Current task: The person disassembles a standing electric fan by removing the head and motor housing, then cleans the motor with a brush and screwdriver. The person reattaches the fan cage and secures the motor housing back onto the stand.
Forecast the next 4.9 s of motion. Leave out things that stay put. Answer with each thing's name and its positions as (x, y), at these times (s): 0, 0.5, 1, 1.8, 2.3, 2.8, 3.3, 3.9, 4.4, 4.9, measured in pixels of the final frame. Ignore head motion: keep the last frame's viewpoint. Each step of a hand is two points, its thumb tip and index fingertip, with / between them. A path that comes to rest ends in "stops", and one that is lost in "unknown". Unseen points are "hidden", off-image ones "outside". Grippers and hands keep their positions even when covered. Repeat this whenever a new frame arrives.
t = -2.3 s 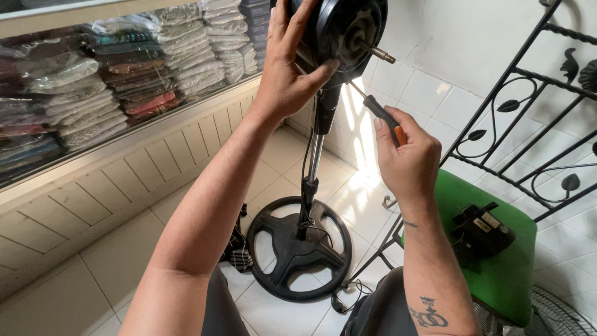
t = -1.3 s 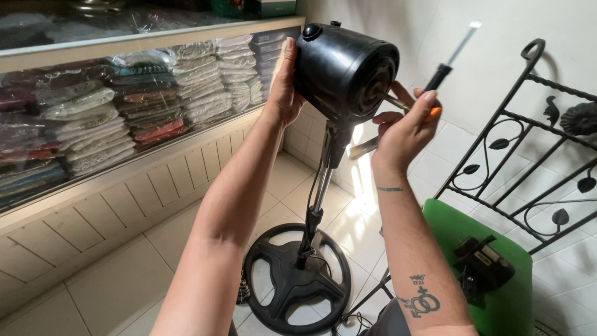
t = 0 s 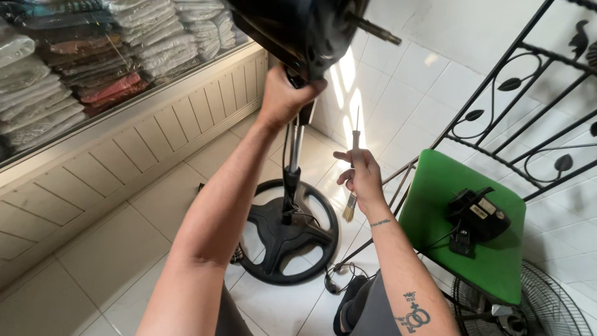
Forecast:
black standing fan: (298, 126) (276, 147) (330, 99) (307, 84) (282, 114) (309, 84) (301, 86) (314, 69) (310, 109) (312, 105)
black-handled screwdriver: (356, 136) (357, 134) hidden hidden hidden hidden (352, 99) (453, 29) (436, 38) (400, 64)
orange-handled paintbrush: (352, 201) (350, 195) hidden hidden (281, 153) (309, 148) (339, 142) (384, 105) (387, 110) (384, 120)
left hand: (323, 84)/(312, 73) (307, 63)/(270, 50) (342, 102)/(317, 81) (316, 81)/(294, 73) (305, 85)/(300, 64) (322, 85)/(298, 59) (323, 84)/(266, 36) (360, 64)/outside (356, 4)/outside outside
right hand: (355, 150)/(348, 155) (353, 145)/(348, 149) (345, 100)/(328, 91) (304, 91)/(297, 85) (297, 92)/(280, 105) (299, 109)/(292, 104) (347, 102)/(343, 100) (422, 35)/(408, 42) (399, 54)/(398, 50) (375, 85)/(377, 58)

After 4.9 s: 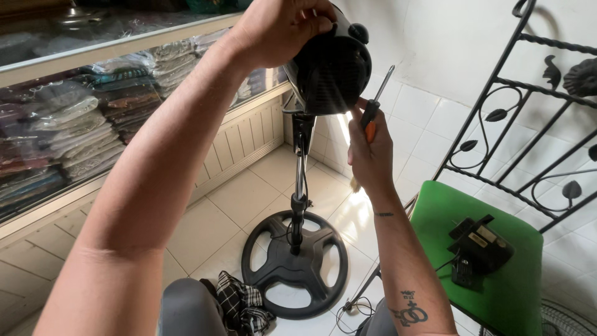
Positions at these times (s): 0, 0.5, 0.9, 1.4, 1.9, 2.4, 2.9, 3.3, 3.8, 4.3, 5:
black-handled screwdriver: (374, 105) (369, 109) (366, 109) (362, 112) (362, 115) (356, 124) (362, 147) (322, 185) (294, 185) (303, 176) (302, 175)
orange-handled paintbrush: (366, 149) (361, 151) (366, 145) (366, 151) (364, 151) (365, 158) (371, 175) (332, 205) (377, 149) (376, 138) (355, 139)
left hand: (329, 24)/(332, 19) (324, 17)/(323, 22) (331, 15)/(329, 19) (336, 13)/(333, 11) (334, 14)/outside (336, 42)/(335, 17) (309, 147)/(285, 107) (319, 187)/(331, 183) (288, 177)/(298, 179) (298, 169)/(308, 170) (295, 166)/(307, 168)
right hand: (354, 121)/(357, 101) (350, 124)/(355, 100) (349, 124)/(358, 98) (344, 130)/(355, 105) (344, 134)/(362, 101) (340, 144)/(355, 116) (350, 161)/(349, 152) (318, 199)/(312, 196) (379, 161)/(374, 157) (389, 147)/(383, 138) (382, 149)/(377, 139)

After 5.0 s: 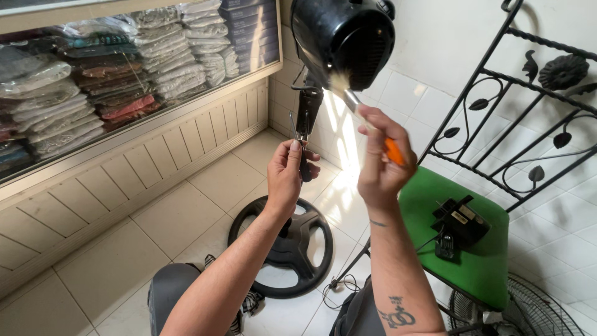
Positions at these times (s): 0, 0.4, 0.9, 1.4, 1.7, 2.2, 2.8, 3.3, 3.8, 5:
black-handled screwdriver: (302, 154) (301, 155) (297, 154) (294, 155) (292, 150) (297, 158) (309, 151) (291, 127) (283, 139) (386, 210)
orange-handled paintbrush: (366, 116) (377, 114) (370, 111) (381, 67) (363, 89) (401, 118) (419, 105) (367, 124) (331, 127) (436, 199)
left hand: (295, 145)/(307, 146) (294, 146)/(305, 149) (291, 144)/(304, 147) (288, 144)/(301, 146) (286, 143)/(298, 144) (289, 147)/(301, 148) (303, 139)/(315, 141) (292, 127)/(299, 127) (285, 140)/(287, 138) (391, 205)/(387, 205)
right hand: (393, 126)/(388, 116) (394, 127)/(390, 115) (389, 114)/(381, 103) (379, 95)/(371, 84) (367, 99)/(359, 92) (409, 122)/(404, 111) (422, 113)/(418, 105) (361, 131)/(357, 123) (328, 139)/(328, 131) (406, 211)/(417, 206)

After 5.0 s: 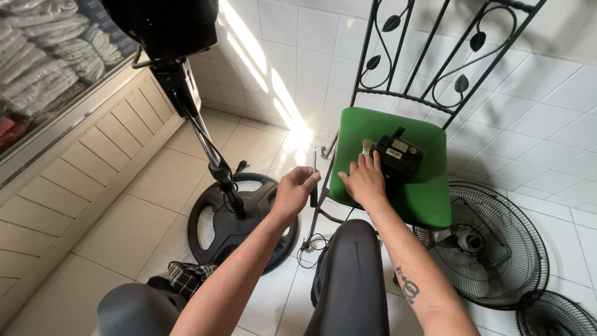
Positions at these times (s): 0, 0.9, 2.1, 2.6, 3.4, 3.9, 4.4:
black standing fan: (189, 107) (189, 107) (182, 101) (134, 110) (152, 117) (152, 117) (158, 119)
black-handled screwdriver: (314, 180) (204, 134) (186, 118) (158, 132) (165, 124) (159, 133) (158, 123)
orange-handled paintbrush: (367, 152) (365, 165) stops
left hand: (316, 174)/(315, 173) (123, 82)/(139, 67) (191, 95)/(185, 76) (158, 111)/(135, 88) (169, 117)/(148, 84) stops
right hand: (342, 173)/(354, 163) (209, 139)/(204, 146) (182, 124)/(190, 137) (152, 140)/(168, 141) (156, 135)/(178, 133) (152, 140)/(160, 130) (148, 127)/(158, 112)

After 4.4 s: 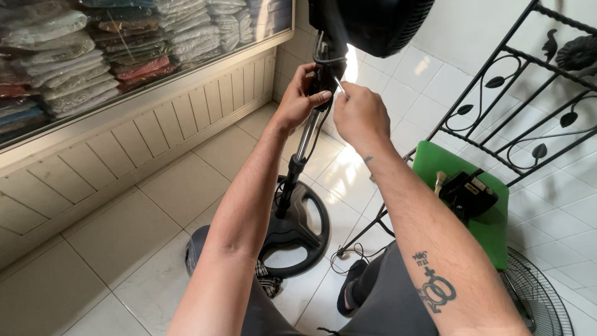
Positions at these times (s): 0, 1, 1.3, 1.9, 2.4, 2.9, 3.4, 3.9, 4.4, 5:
black standing fan: (323, 91) (327, 99) (327, 99) (327, 99) (335, 95) (352, 83) (377, 74) (394, 72) (411, 55) (417, 49)
black-handled screwdriver: (344, 93) (352, 157) (344, 168) (344, 167) (358, 154) (418, 53) hidden hidden hidden (434, 44)
left hand: (330, 92)/(320, 64) (323, 140)/(318, 132) (326, 151)/(325, 147) (318, 137)/(301, 125) (337, 94)/(330, 100) (358, 93)/(346, 102) (380, 84)/(355, 63) (389, 81)/(388, 74) (396, 66)/(382, 47) (403, 62)/(394, 52)
right hand: (341, 93)/(343, 85) (348, 159)/(348, 148) (343, 174)/(335, 161) (337, 168)/(333, 159) (350, 157)/(347, 146) (401, 62)/(406, 45) (381, 56)/(377, 49) (391, 48)/(405, 38) (396, 48)/(398, 43) (396, 41)/(422, 40)

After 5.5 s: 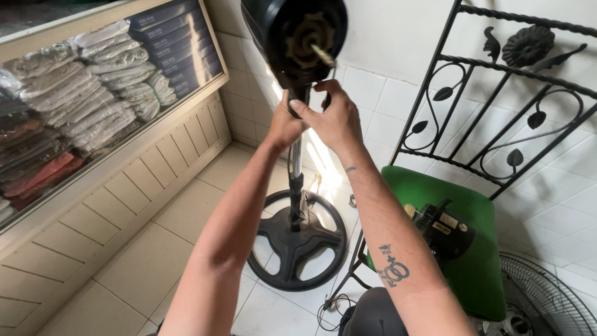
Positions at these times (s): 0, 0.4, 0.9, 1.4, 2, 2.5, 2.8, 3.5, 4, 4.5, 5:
black standing fan: (298, 117) (288, 115) (298, 133) stops
black-handled screwdriver: (328, 95) (402, 148) (483, 218) (467, 252) (460, 254) (501, 278) (501, 274) (492, 274) (490, 272) (491, 263) (495, 269)
left hand: (316, 115)/(305, 89) (298, 115)/(287, 93) (334, 208)/(321, 188) (370, 243)/(366, 225) (385, 263)/(383, 245) (379, 220)/(359, 204) (389, 216)/(366, 203) (388, 216)/(365, 203) (387, 222)/(362, 204) (385, 220)/(357, 224) (382, 223)/(354, 227)
right hand: (293, 104)/(316, 90) (396, 154)/(391, 140) (477, 227)/(478, 210) (464, 260)/(467, 244) (455, 275)/(455, 251) (492, 271)/(498, 275) (495, 262)/(490, 282) (484, 260)/(484, 280) (483, 258)/(481, 281) (483, 255)/(486, 276) (486, 259)/(484, 281)

